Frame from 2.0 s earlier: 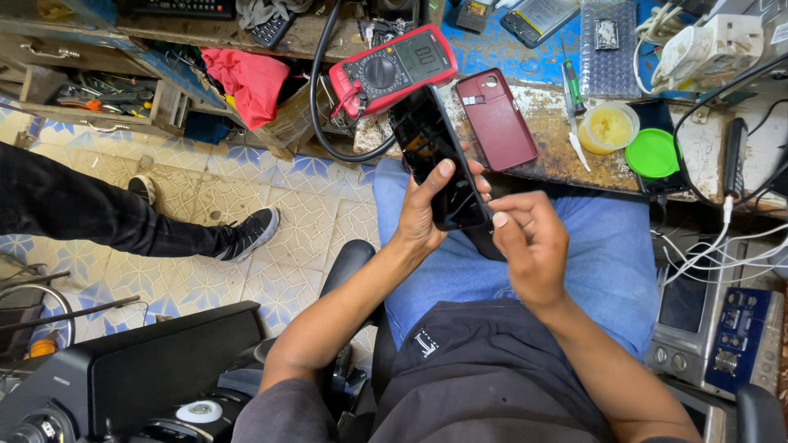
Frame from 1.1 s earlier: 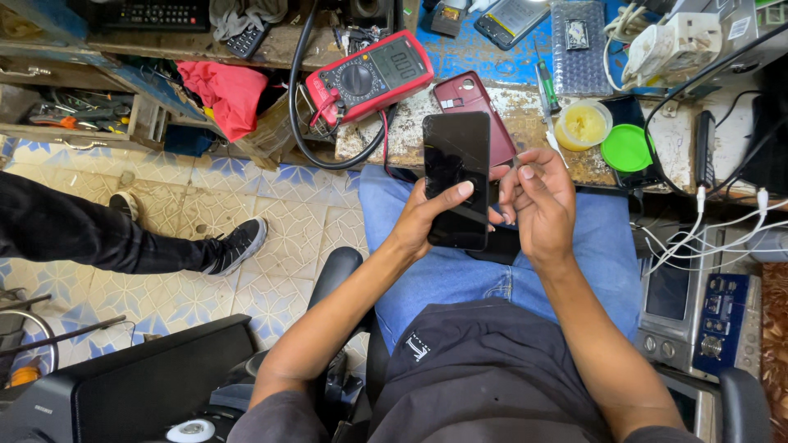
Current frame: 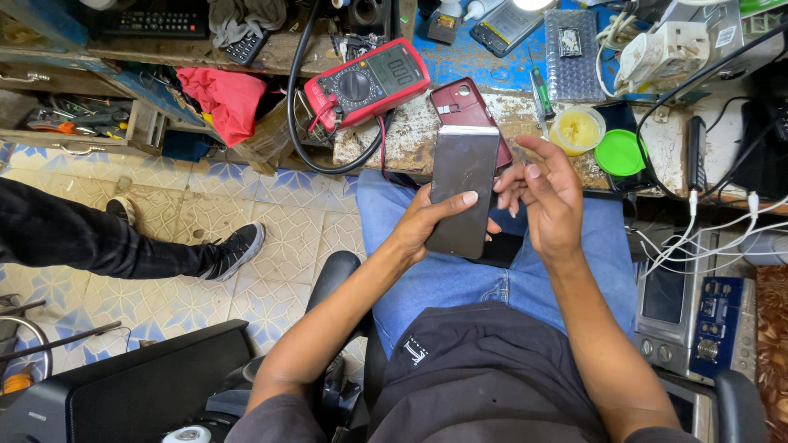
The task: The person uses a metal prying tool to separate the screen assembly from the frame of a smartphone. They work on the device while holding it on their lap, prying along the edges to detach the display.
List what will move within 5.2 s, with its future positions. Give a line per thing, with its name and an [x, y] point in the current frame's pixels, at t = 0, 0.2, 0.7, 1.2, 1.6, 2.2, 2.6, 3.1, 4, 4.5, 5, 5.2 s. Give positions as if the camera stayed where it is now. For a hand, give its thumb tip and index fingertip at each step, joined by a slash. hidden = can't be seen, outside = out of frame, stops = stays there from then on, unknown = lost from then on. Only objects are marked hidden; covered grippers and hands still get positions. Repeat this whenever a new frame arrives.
black smartphone: [463, 191] [458, 188] [462, 193] [446, 178] [465, 194] [465, 196] [466, 197] [461, 189] [468, 192] [462, 188] [451, 177] [451, 178]
thin metal prying tool: [529, 158] [533, 156] [525, 160] [548, 153] [563, 155] [517, 187] [515, 195] [530, 178] [508, 192] [537, 171] [514, 192] [521, 182]
left hand: [482, 210]/[484, 201] [471, 205]/[476, 199] [476, 195]/[492, 196] [458, 189]/[481, 166] [474, 201]/[499, 190] [469, 197]/[499, 189] [471, 197]/[493, 192] [469, 189]/[490, 186] [479, 189]/[495, 194] [473, 188]/[492, 186] [464, 170]/[470, 173] [464, 176]/[474, 176]
right hand: [533, 172]/[524, 146] [537, 174]/[531, 138] [534, 179]/[540, 134] [550, 173]/[543, 141] [572, 169]/[558, 152] [521, 196]/[524, 181] [514, 204]/[519, 193] [535, 190]/[546, 180] [512, 201]/[515, 192] [543, 184]/[555, 179] [522, 204]/[525, 198] [530, 196]/[529, 187]

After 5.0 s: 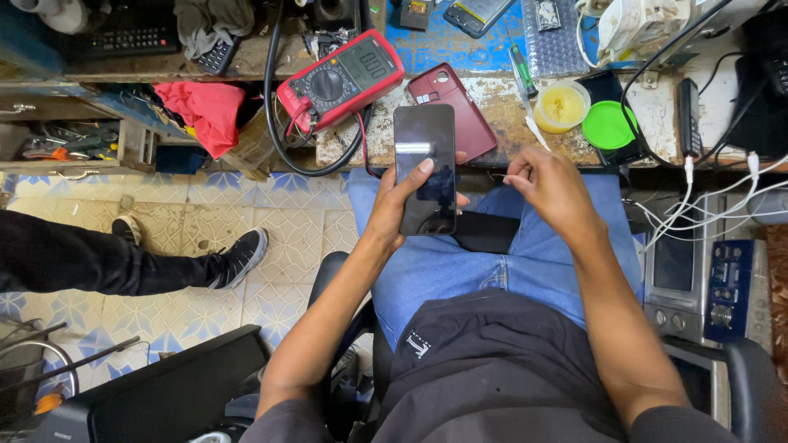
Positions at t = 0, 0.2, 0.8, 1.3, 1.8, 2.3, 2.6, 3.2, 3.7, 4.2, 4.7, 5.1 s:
black smartphone: [426, 170] [428, 170] [413, 166] [400, 170] [397, 170] [388, 173] [394, 173] [388, 174] [423, 208] [427, 225] [420, 231] [420, 231]
thin metal prying tool: [501, 176] [508, 166] [478, 183] [461, 217] [472, 218] [467, 208] [456, 194] [468, 200] [469, 185] [466, 196] [462, 205] [460, 203]
left hand: [438, 162]/[446, 164] [439, 168]/[451, 167] [436, 192]/[440, 151] [414, 186]/[423, 162] [416, 186]/[424, 161] [424, 185]/[421, 160] [430, 184]/[425, 167] [423, 181]/[419, 164] [424, 189]/[432, 176] [430, 210]/[433, 183] [430, 213]/[427, 196] [432, 212]/[428, 197]
right hand: [510, 188]/[512, 181] [518, 178]/[515, 170] [495, 195]/[490, 170] [467, 220]/[459, 215] [463, 218]/[454, 213] [463, 210]/[455, 206] [464, 197]/[455, 198] [465, 206]/[460, 202] [485, 188]/[475, 182] [455, 192]/[452, 186] [449, 206]/[437, 197] [447, 203]/[435, 195]

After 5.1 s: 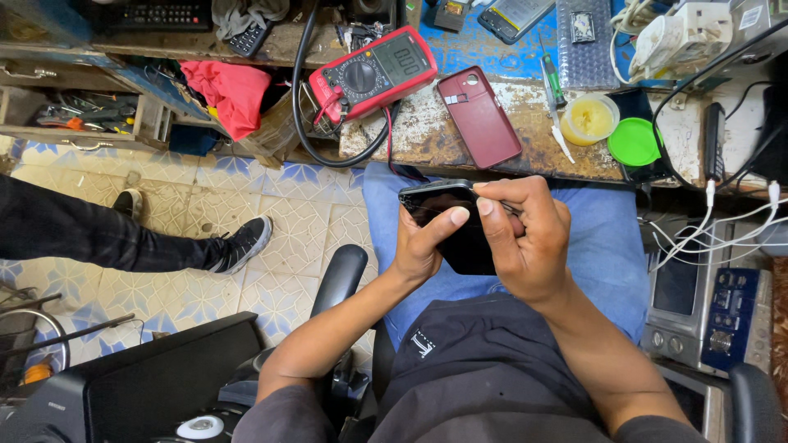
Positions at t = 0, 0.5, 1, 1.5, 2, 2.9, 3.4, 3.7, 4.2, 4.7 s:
black smartphone: [454, 229] [453, 223] [453, 212] [458, 220] [455, 223] [453, 216] [449, 216] stops
thin metal prying tool: [502, 204] [483, 188] [487, 182] [490, 177] [499, 189] [488, 176] [486, 180] [485, 182] [489, 192] [468, 178]
left hand: [468, 212]/[465, 195] [481, 208]/[470, 195] [477, 196]/[468, 190] [475, 188]/[464, 188] [464, 190]/[458, 186] [482, 193]/[469, 191] [465, 190]/[458, 191] [464, 186]/[456, 189] [449, 182]/[445, 188] [451, 186]/[445, 190]
right hand: [489, 203]/[476, 194] [493, 192]/[481, 187] [485, 182]/[479, 178] [490, 177]/[481, 169] [489, 185]/[482, 178] [495, 184]/[487, 181] [478, 184]/[473, 178] [475, 185]/[470, 177] [475, 188]/[471, 183] [483, 185]/[477, 180]

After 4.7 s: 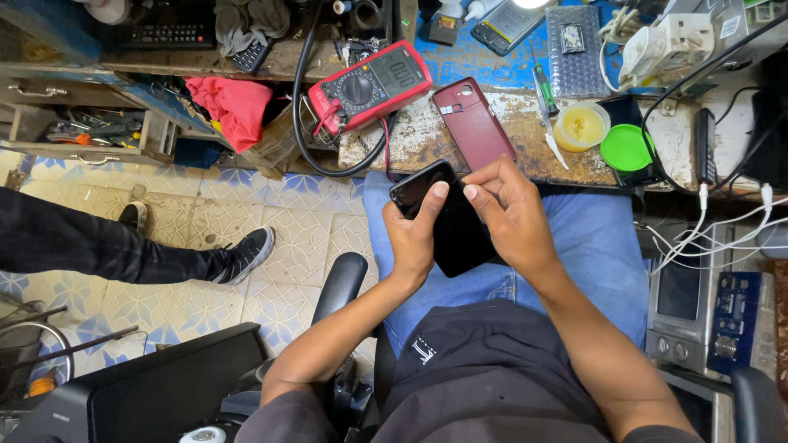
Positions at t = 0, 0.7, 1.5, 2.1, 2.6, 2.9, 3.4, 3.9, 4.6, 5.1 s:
black smartphone: [443, 219] [436, 216] [441, 216] [431, 213] [430, 213] [429, 213] [431, 211] [432, 210] [430, 186] [409, 177]
thin metal prying tool: [462, 185] [485, 203] [463, 190] [483, 210] [483, 211] [482, 208] [461, 197] [460, 191] [478, 191] [489, 210]
left hand: [446, 193]/[441, 197] [432, 179]/[432, 187] [439, 188]/[436, 193] [429, 175]/[426, 188] [431, 177]/[430, 186] [426, 185]/[422, 190] [439, 190]/[431, 191] [429, 185]/[421, 187] [450, 191]/[450, 175] [435, 186]/[434, 167]
right hand: [476, 192]/[471, 187] [471, 203]/[467, 196] [472, 201]/[469, 193] [471, 212]/[466, 207] [472, 212]/[466, 207] [463, 208]/[458, 202] [470, 207]/[466, 204] [470, 203]/[468, 197] [490, 198]/[489, 191] [478, 208]/[471, 200]

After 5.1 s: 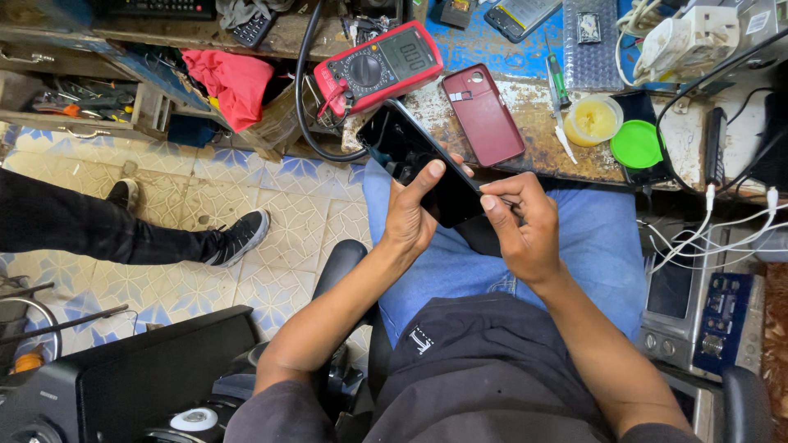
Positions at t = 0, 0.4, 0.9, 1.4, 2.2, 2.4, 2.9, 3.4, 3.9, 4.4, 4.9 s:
black smartphone: [420, 164] [420, 164] [414, 163] [416, 163] [413, 163] [411, 162] [409, 169] [404, 169] [403, 191] [419, 193] [557, 216]
thin metal prying tool: [502, 202] [505, 202] [478, 187] [492, 193] [502, 200] [500, 201] [507, 214] [498, 219] [498, 200] [499, 183] [549, 209]
left hand: [446, 175]/[446, 155] [448, 176]/[446, 156] [451, 171]/[443, 157] [440, 162]/[437, 154] [425, 160]/[426, 151] [423, 162]/[423, 152] [412, 167]/[427, 162] [402, 166]/[425, 165] [405, 196]/[432, 195] [420, 196]/[427, 174] [451, 231]/[547, 241]
right hand: [491, 200]/[484, 191] [492, 196]/[484, 191] [485, 194]/[481, 191] [485, 194]/[479, 187] [491, 197]/[485, 191] [489, 197]/[483, 192] [496, 209]/[490, 204] [486, 215]/[477, 206] [432, 253]/[454, 225] [509, 194]/[498, 172] [651, 174]/[640, 144]

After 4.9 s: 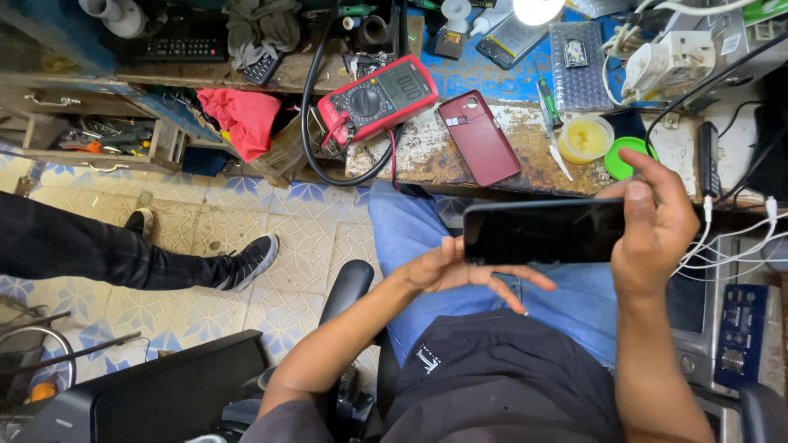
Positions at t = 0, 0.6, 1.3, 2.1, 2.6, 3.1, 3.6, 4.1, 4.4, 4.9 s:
black smartphone: [552, 231] [509, 302] [525, 293] [514, 279] [515, 281] [510, 280] [507, 284] [508, 289] [508, 293] [506, 285]
thin metal prying tool: [545, 225] [617, 259] [551, 288] [539, 273] [542, 277] [547, 278] [531, 278] [532, 284] [531, 287] hidden
left hand: [450, 249]/[544, 256] [516, 290]/[558, 308] [524, 297]/[568, 289] [531, 285]/[550, 295] [542, 293]/[538, 305] [524, 294]/[541, 290] [525, 298]/[540, 299] [526, 304]/[523, 316] [528, 306]/[521, 323] [527, 305]/[517, 317]
right hand: [639, 189]/[627, 160] [605, 262]/[609, 249] [552, 294]/[542, 286] [553, 281]/[548, 279] [549, 282]/[543, 279] [545, 282]/[533, 278] [541, 282]/[526, 279] [540, 288]/[532, 291] [540, 289]/[538, 296] [538, 287]/[531, 292]

